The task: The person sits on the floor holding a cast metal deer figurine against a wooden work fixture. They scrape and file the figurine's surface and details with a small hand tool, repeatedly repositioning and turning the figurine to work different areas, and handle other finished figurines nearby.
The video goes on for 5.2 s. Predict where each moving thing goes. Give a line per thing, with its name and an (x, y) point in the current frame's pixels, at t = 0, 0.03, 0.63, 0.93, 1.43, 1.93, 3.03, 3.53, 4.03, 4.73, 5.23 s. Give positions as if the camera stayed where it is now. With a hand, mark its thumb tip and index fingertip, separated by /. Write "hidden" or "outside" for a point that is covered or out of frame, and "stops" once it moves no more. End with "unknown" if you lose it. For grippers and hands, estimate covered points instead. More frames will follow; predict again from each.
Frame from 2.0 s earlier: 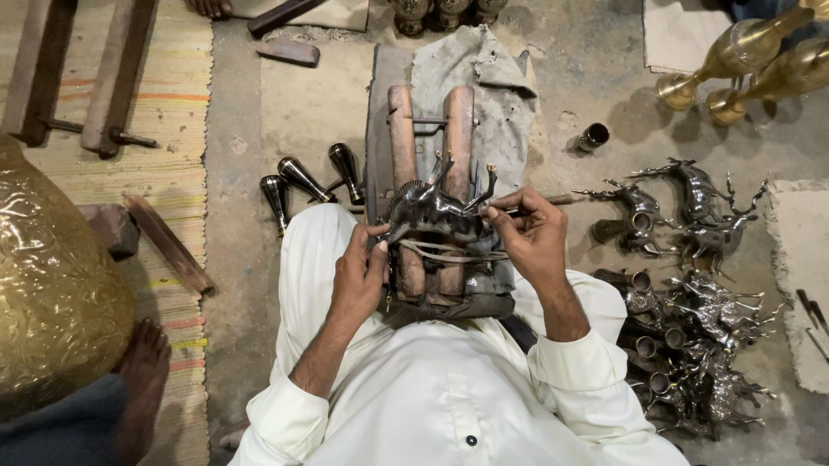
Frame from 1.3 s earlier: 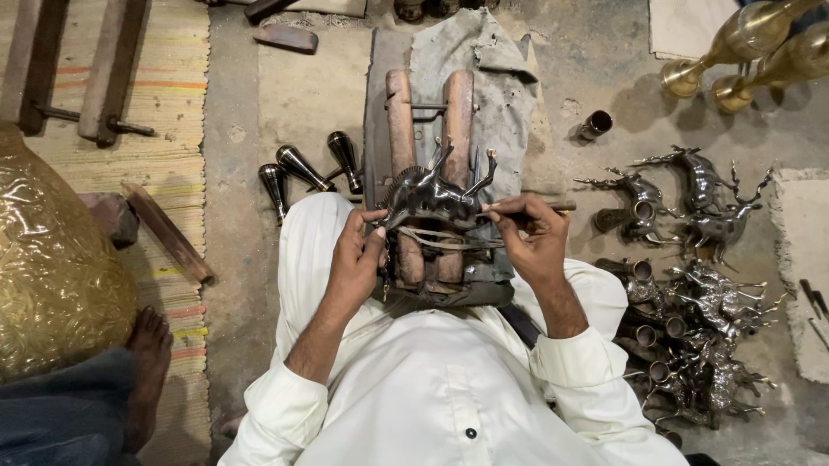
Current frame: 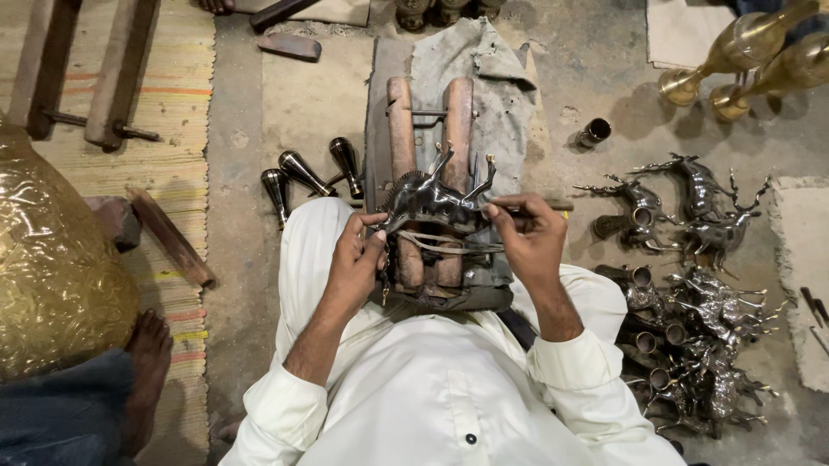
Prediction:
small scraping hand tool: (532, 207) (532, 205) (532, 204) (531, 216) (530, 228) (529, 236) (510, 221) (523, 223) (525, 225) (525, 234) (526, 219)
left hand: (385, 235)/(388, 220) (385, 234)/(388, 220) (387, 234)/(390, 217) (386, 235)/(389, 220) (386, 235)/(390, 219) (354, 239)/(371, 213) (341, 222)/(361, 219) (330, 222)/(353, 225) (336, 223)/(354, 221) (333, 217)/(355, 221) (339, 230)/(357, 230)
right hand: (493, 209)/(494, 202) (491, 207)/(492, 199) (490, 207)/(489, 201) (491, 217)/(489, 209) (494, 231)/(490, 225) (477, 244)/(497, 221) (469, 233)/(488, 200) (485, 222)/(489, 209) (486, 220)/(487, 213) (481, 240)/(480, 233) (482, 217)/(485, 210)

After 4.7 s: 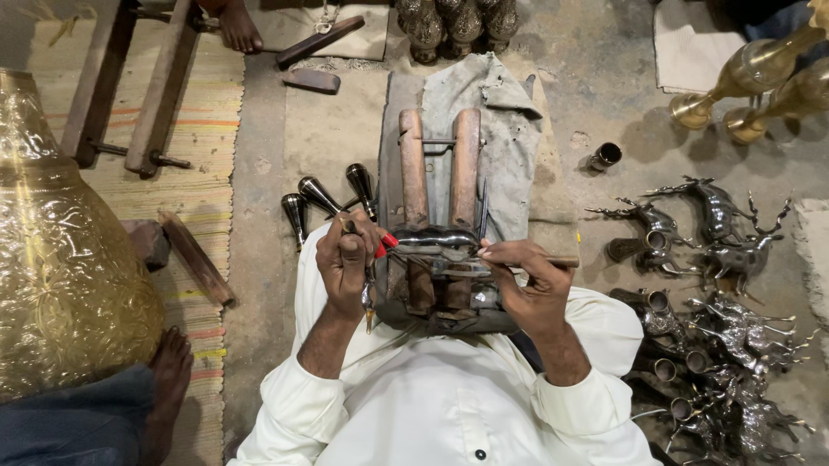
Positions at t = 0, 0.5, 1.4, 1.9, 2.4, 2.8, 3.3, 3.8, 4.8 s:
dark metal deer figurine: (429, 239) (431, 241) (430, 239) (431, 237) (430, 225) (431, 194) (431, 187) (431, 188) (428, 213)
small scraping hand tool: (534, 258) (534, 242) (534, 254) (534, 260) (535, 235) (533, 202) (534, 199) (535, 204) (524, 210)
left hand: (346, 241)/(367, 244) (351, 253)/(369, 252) (353, 237)/(371, 246) (355, 231)/(371, 244) (355, 192)/(377, 213) (367, 106)/(382, 138) (368, 97)/(382, 128) (370, 96)/(383, 130) (390, 141)/(402, 158)
right hand: (490, 262)/(489, 256) (491, 240)/(494, 233) (489, 252)/(491, 244) (486, 257)/(490, 250) (493, 233)/(494, 225) (494, 197)/(498, 192) (493, 192)/(498, 186) (492, 203)/(496, 197) (488, 206)/(488, 203)

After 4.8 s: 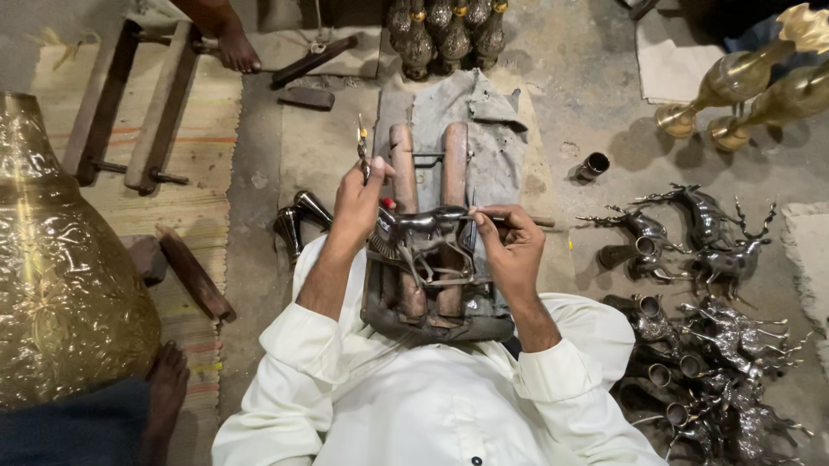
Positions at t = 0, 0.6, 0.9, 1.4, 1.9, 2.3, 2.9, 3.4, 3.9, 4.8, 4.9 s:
dark metal deer figurine: (421, 224) (422, 232) (422, 234) (421, 234) (422, 234) (423, 233) (422, 233) (424, 232) (424, 237) (428, 243) (428, 244)
small scraping hand tool: (514, 219) (512, 220) (513, 221) (516, 227) (512, 240) (511, 244) (510, 247) (513, 237) (524, 233) stops
left hand: (382, 154)/(394, 171) (384, 166)/(392, 181) (386, 168)/(388, 168) (386, 167)/(386, 172) (384, 168)/(388, 174) (386, 170)/(387, 175) (385, 169)/(387, 176) (385, 167)/(383, 169) (382, 180)/(382, 182) (392, 208)/(388, 210) (392, 208)/(388, 210)
right hand: (479, 216)/(479, 213) (478, 217)/(479, 215) (479, 220)/(478, 217) (476, 228)/(475, 222) (477, 234)/(478, 226) (478, 234)/(477, 228) (475, 241)/(476, 236) (479, 244)/(472, 237) (488, 235)/(488, 228) stops

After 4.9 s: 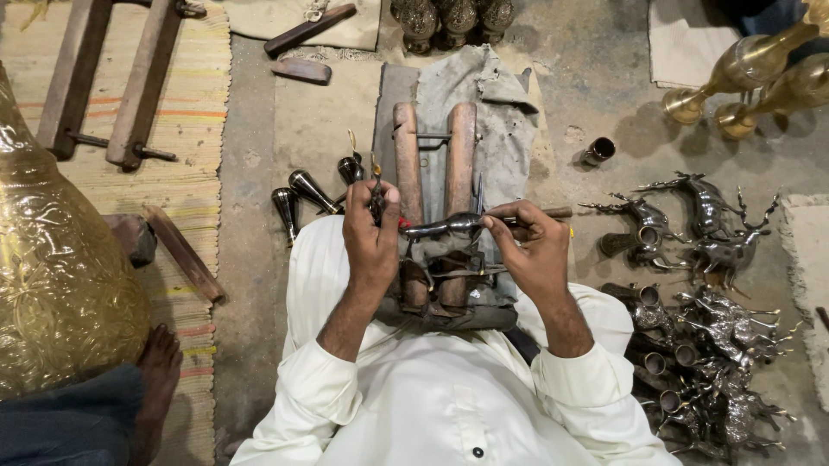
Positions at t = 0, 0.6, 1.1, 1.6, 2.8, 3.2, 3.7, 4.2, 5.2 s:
dark metal deer figurine: (430, 230) (430, 228) (428, 227) (430, 227) (430, 228) (430, 228) (420, 239) (417, 208) (435, 238)
small scraping hand tool: (526, 217) (525, 220) (524, 232) (522, 242) (520, 249) (518, 250) (512, 257) (541, 203) (523, 178)
left hand: (394, 193)/(389, 194) (389, 185)/(387, 187) (389, 183)/(386, 186) (389, 183)/(388, 186) (388, 182)/(387, 186) (388, 182)/(386, 183) (370, 205)/(364, 180) (351, 207)/(340, 198) (393, 257)/(384, 256)
right hand: (489, 218)/(489, 213) (487, 223)/(488, 217) (487, 229)/(487, 221) (485, 239)/(486, 232) (482, 247)/(485, 243) (481, 252)/(480, 250) (477, 262)/(491, 239) (502, 205)/(510, 184) (486, 197)/(492, 165)

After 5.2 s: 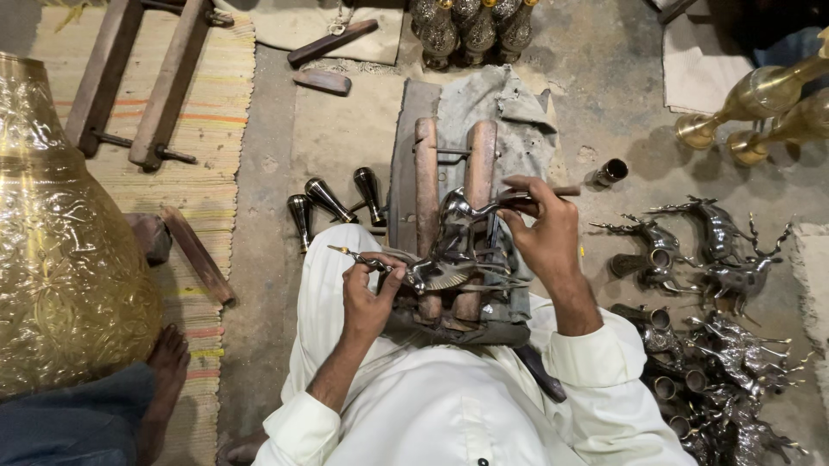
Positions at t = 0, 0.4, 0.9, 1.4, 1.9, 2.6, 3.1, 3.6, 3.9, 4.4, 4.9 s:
small scraping hand tool: (538, 195) (531, 227) (517, 223) (513, 225) (510, 219) (513, 235) (511, 236) (511, 231) (509, 231) (517, 227) (515, 226)
left hand: (404, 268)/(395, 267) (402, 284)/(387, 274) (411, 295)/(395, 287) (409, 294)/(392, 287) (405, 291)/(389, 284) stops
right hand: (500, 213)/(507, 181) (490, 223)/(491, 213) (485, 218)/(486, 215) (478, 225)/(478, 221) (477, 228)/(477, 225) (484, 246)/(481, 240) (486, 256)/(480, 245) (485, 257)/(479, 249) (487, 261)/(479, 250) (493, 253)/(482, 242) (478, 221)/(479, 215)

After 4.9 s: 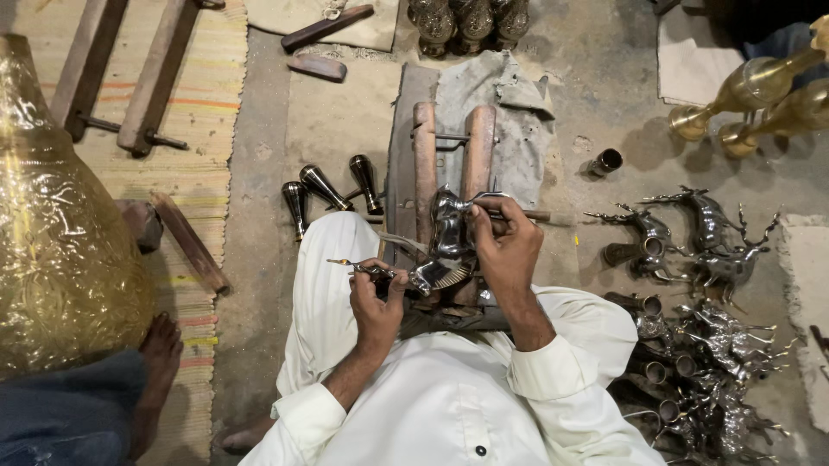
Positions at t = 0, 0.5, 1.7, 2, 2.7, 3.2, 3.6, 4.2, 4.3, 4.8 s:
dark metal deer figurine: (448, 243) (449, 242) (451, 242) (452, 240) (452, 241) (453, 232) stops
small scraping hand tool: (512, 214) (524, 219) (510, 224) (511, 219) (505, 215) (478, 245) stops
left hand: (406, 276)/(386, 268) (408, 275)/(390, 272) (408, 272)/(388, 263) (408, 270)/(387, 259) (406, 265)/(384, 257) (412, 259)/(392, 249) stops
right hand: (475, 208)/(477, 203) (477, 212)/(476, 207) (482, 239)/(479, 232) (478, 241)/(476, 236) (488, 247)/(480, 239) (446, 262)/(445, 252) (443, 259)/(442, 248) (448, 258)/(446, 247) (445, 256)/(443, 245) (451, 266)/(448, 256)

